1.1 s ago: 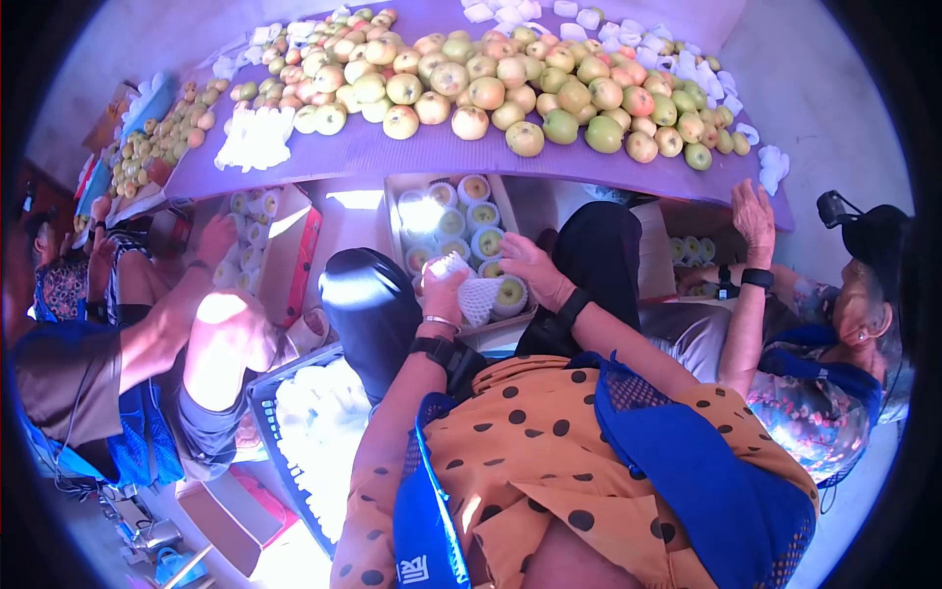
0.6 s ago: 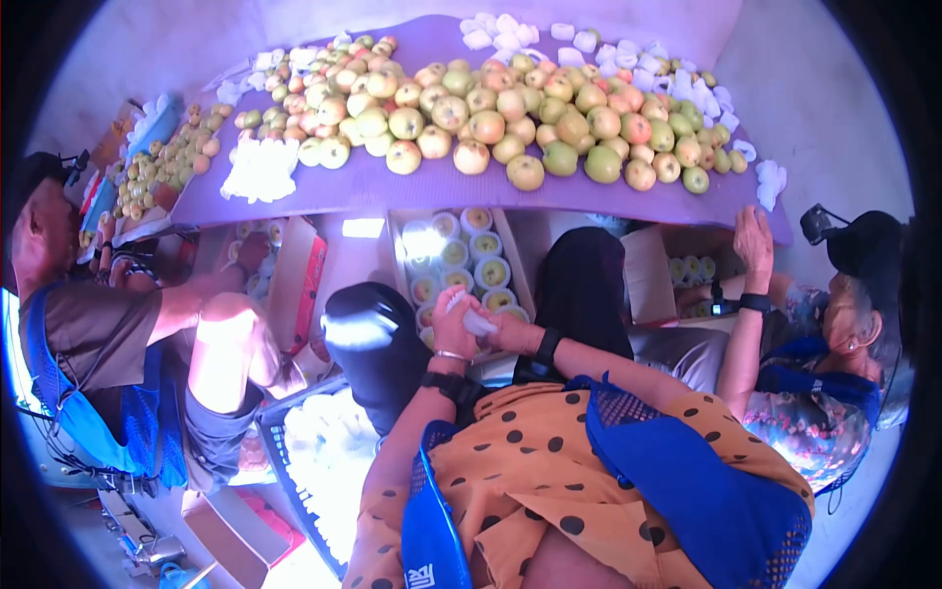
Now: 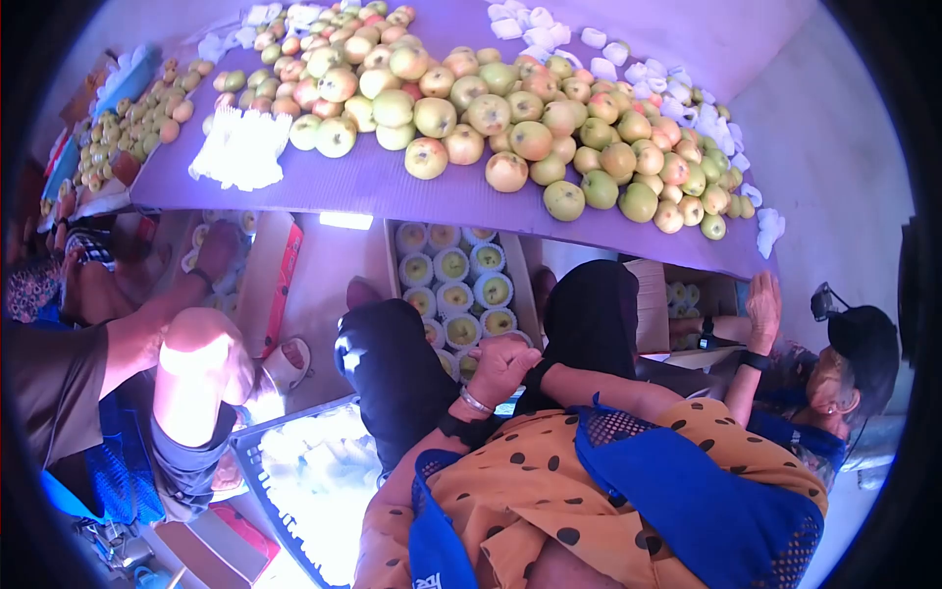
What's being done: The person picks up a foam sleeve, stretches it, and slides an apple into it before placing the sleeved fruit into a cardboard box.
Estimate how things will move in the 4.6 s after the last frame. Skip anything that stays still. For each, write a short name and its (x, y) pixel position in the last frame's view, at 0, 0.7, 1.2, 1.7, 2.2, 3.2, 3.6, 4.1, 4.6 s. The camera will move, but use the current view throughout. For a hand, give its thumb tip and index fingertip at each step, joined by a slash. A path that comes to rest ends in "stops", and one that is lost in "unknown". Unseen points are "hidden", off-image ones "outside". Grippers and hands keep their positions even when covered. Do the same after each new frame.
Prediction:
white foam net sleeve: (500, 338) (508, 309) (495, 331) (471, 318) (465, 318) (469, 320) (481, 319) (485, 321) (490, 321)
yellow-green apple: (564, 200) (564, 200) (564, 200) (564, 200) (556, 202) (500, 318) (495, 322) (487, 324) (486, 319)
left hand: (531, 351)/(525, 364) (438, 319)/(451, 327) (483, 327)/(486, 325) (449, 321)/(452, 320) (448, 323)/(448, 322) (472, 325)/(464, 326) (477, 323)/(475, 324) (493, 328)/(480, 319) (486, 325)/(471, 312)
right hand: (484, 364)/(484, 355) (486, 331)/(488, 322) (492, 346)/(492, 338) (552, 261)/(573, 229) (554, 216)/(570, 190) (517, 319)/(496, 315) (500, 337)/(496, 310) (502, 341)/(497, 307) (513, 312)/(510, 307)

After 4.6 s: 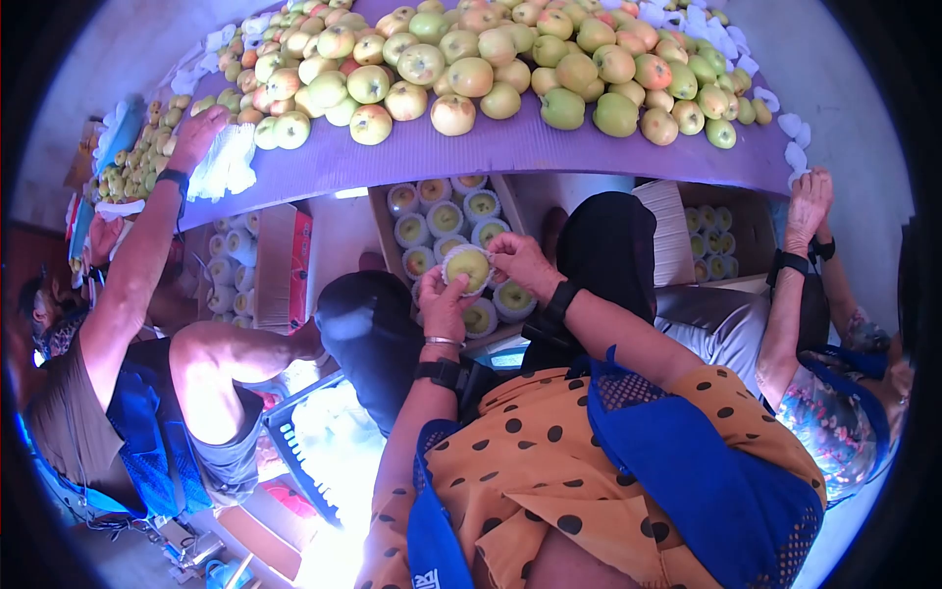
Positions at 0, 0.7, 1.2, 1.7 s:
right hand: (489, 259)/(487, 254) (499, 238)/(500, 229) (490, 245)/(496, 240) (485, 253)/(482, 243)

